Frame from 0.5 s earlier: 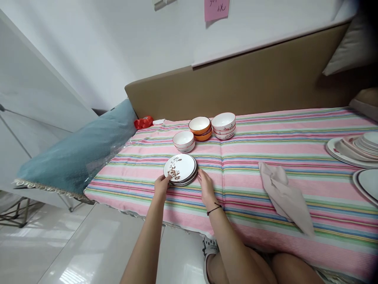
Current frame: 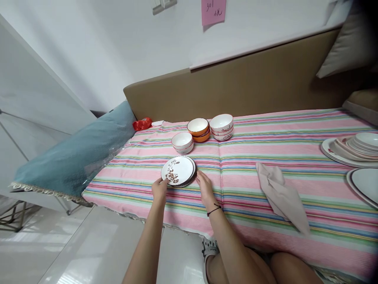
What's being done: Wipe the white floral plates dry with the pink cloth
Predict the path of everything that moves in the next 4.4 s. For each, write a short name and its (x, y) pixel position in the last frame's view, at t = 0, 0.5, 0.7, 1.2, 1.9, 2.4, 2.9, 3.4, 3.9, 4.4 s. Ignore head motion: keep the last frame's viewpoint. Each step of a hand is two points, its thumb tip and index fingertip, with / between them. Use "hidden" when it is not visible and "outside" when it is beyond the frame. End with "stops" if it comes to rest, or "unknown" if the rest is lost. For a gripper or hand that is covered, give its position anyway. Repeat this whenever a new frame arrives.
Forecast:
white floral plate: (177, 170) (168, 178) (170, 188) (277, 272) (282, 220) (283, 224) outside stops
pink cloth: (282, 196) (282, 196) (282, 196) (290, 197) outside (276, 201) (314, 232) (342, 276) (329, 238) (368, 197)
left hand: (169, 180)/(169, 178) (159, 184)/(157, 183) (160, 193)/(158, 191) (229, 227)/(229, 225) (240, 200)/(240, 200) (248, 204)/(244, 195) (309, 239)/(288, 208) (300, 236)/(284, 237) (300, 197)/(291, 210) (285, 199)/(297, 192)
right hand: (198, 172)/(196, 168) (203, 174)/(201, 170) (235, 173)/(231, 167) (295, 189)/(305, 195) outside (283, 224)/(277, 211) (329, 206)/(319, 208) outside outside outside

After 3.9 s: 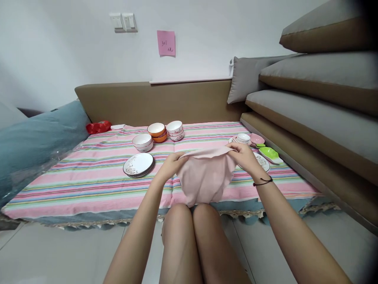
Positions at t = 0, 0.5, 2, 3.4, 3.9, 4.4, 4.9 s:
pink cloth: (206, 176) (210, 153) (208, 263) (202, 259) (203, 255) (203, 254) (201, 248)
left hand: (190, 157)/(189, 164) (182, 156)/(186, 153) (183, 237)/(188, 232) (173, 237)/(166, 226) (173, 234)/(167, 224) (171, 229)/(159, 223) (178, 225)/(175, 219)
right hand: (229, 151)/(225, 152) (238, 161)/(231, 155) (227, 250)/(221, 234) (222, 242)/(223, 219) (195, 253)/(187, 232) (196, 245)/(188, 226) (192, 244)/(186, 223)

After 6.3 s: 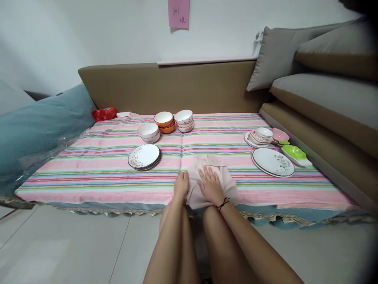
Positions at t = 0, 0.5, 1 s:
right hand: (198, 181)/(198, 170) (200, 181)/(202, 170) (202, 178)/(206, 168)

